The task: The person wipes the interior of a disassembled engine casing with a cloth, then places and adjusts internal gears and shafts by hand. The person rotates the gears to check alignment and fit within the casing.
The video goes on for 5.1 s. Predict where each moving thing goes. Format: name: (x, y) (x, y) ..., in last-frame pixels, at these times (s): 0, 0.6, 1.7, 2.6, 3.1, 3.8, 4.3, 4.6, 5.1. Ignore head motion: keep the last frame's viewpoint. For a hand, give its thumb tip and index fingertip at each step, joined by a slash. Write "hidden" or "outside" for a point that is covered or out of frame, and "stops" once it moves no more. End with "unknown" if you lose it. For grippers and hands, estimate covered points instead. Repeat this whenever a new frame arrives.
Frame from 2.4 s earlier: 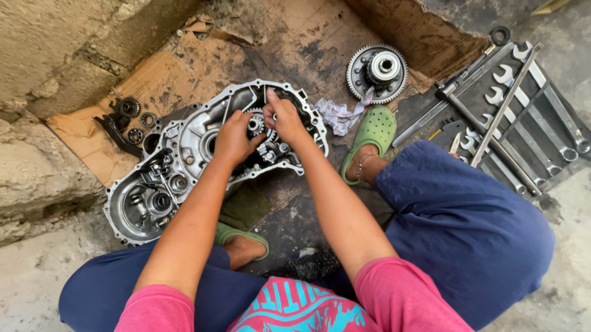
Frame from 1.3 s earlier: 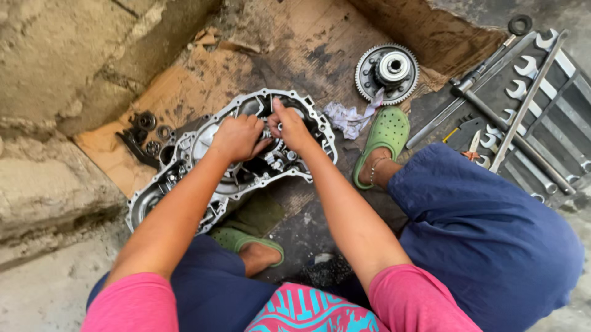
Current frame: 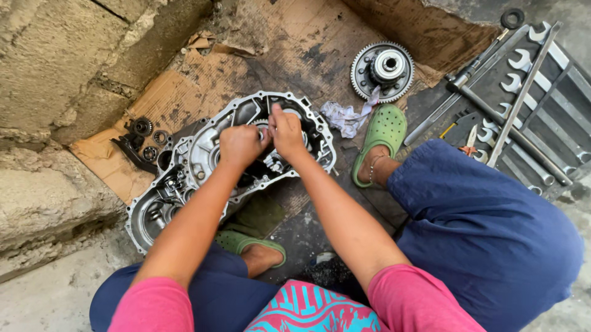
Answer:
large toothed gear on shaft: (259, 136) (262, 137) (264, 136) (264, 142) (264, 145) (268, 142) (275, 146) (281, 144) (287, 145)
slim shaft with stacked small gears: (284, 138) (290, 138) (287, 134) (294, 139) (294, 139) (294, 139) (294, 139) (294, 139) (302, 135)
left hand: (267, 129)/(253, 136) (267, 129)/(253, 133) (271, 130)/(258, 138) (255, 164)/(268, 118) (256, 162)/(261, 123) (252, 164)/(272, 126) (265, 167)/(272, 126) (275, 146)/(281, 126) (281, 146)/(287, 129)
right hand: (275, 102)/(273, 131) (317, 86)/(288, 106) (277, 105)/(288, 135) (310, 109)/(314, 111) (310, 110)/(313, 114) (315, 112)/(320, 115) (324, 114)/(329, 119) (320, 114)/(323, 114) (301, 109)/(302, 136)

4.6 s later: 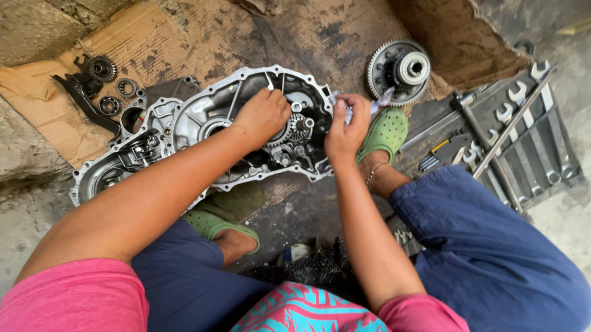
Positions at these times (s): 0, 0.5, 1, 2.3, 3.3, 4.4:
large toothed gear on shaft: (278, 127) (283, 128) (273, 120) (257, 118) (252, 122) (269, 114)
slim shaft with stacked small gears: (301, 127) (310, 125) hidden (306, 132) hidden (301, 114)
left hand: (270, 128)/(282, 107) (275, 128)/(286, 111) (259, 132)/(269, 113) (246, 157)/(225, 121) (248, 152)/(225, 120) (268, 145)/(242, 114)
right hand: (336, 107)/(334, 106) (316, 96)/(307, 125) (280, 94)/(276, 115) (265, 98)/(270, 115) (255, 104)/(257, 112) (293, 82)/(306, 113)

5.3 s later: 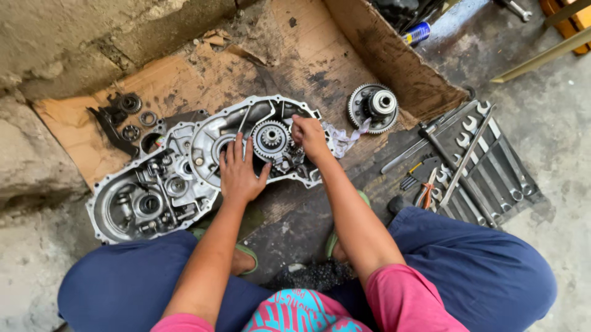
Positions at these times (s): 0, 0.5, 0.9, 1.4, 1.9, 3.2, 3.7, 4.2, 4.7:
left hand: (269, 165)/(247, 139) (268, 166)/(247, 138) (267, 167)/(246, 140) (268, 167)/(245, 140) (270, 150)/(267, 129) (261, 147)/(259, 128) (259, 151)/(262, 128) (260, 150)/(254, 151) (268, 155)/(268, 157)
right hand: (297, 111)/(304, 135) (297, 114)/(300, 138) (295, 115)/(295, 138) (289, 114)/(295, 138) (328, 112)/(334, 116) (317, 134)/(323, 137) (315, 134)/(321, 137) (296, 162)/(302, 162) (293, 169)/(300, 166)

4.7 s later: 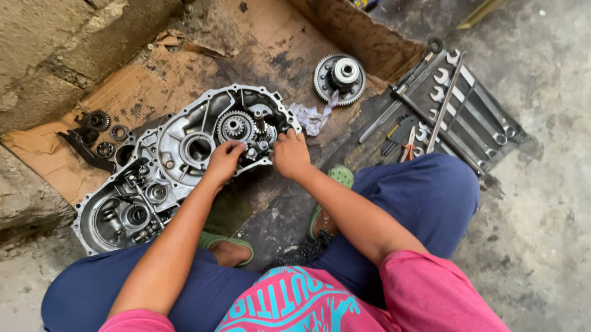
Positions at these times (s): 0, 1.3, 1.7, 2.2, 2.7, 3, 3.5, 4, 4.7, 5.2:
left hand: (244, 146)/(245, 148) (242, 145)/(243, 145) (239, 147)/(243, 150) (237, 147)/(239, 150) (237, 148)/(239, 150) (216, 157)/(214, 157) (246, 165)/(249, 153) (246, 161)/(248, 154) (114, 148)/(109, 146) (226, 152)/(221, 149)

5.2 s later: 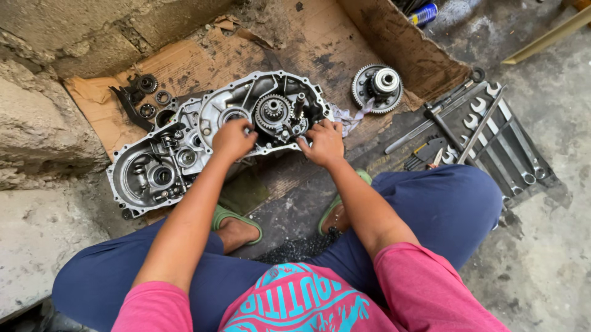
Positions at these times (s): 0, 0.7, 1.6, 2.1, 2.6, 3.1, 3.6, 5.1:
large toothed gear on shaft: (272, 113) (272, 110) (277, 112) (277, 113) (274, 112) (273, 112) (281, 114) (262, 119)
left hand: (256, 135)/(251, 131) (268, 126)/(258, 114) (287, 111)/(276, 106) (286, 108)/(274, 106) (287, 113)/(274, 103) (225, 126)/(213, 116) (193, 137)/(184, 127) (250, 120)/(242, 130)
right hand: (298, 140)/(307, 138) (296, 141)/(305, 139) (296, 145)/(304, 142) (297, 145)/(306, 144) (296, 143)/(305, 143) (292, 109)/(301, 100) (267, 103)/(284, 104) (424, 148)/(433, 147)

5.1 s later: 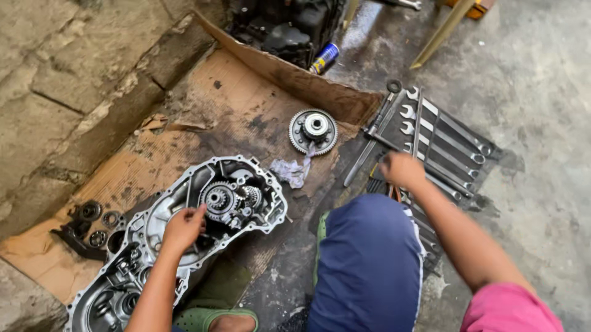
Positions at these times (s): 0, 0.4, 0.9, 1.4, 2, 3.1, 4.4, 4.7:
large toothed gear on shaft: (219, 199) (209, 200) (205, 202) (207, 215) (206, 219) (215, 216) (216, 212) (221, 199)
left hand: (206, 207)/(203, 217) (207, 190)/(192, 215) (203, 194)/(169, 220) (198, 209)/(178, 229) (194, 218)/(194, 233) (208, 234)/(200, 245) (210, 230)/(202, 236) (173, 228)/(151, 233)
right hand: (379, 167)/(386, 162) (357, 261)/(358, 262) (375, 258)/(378, 261) (344, 206)/(349, 206) (315, 219)/(318, 218) (222, 219)/(233, 211) (226, 208)/(230, 203) (257, 166)/(255, 156)

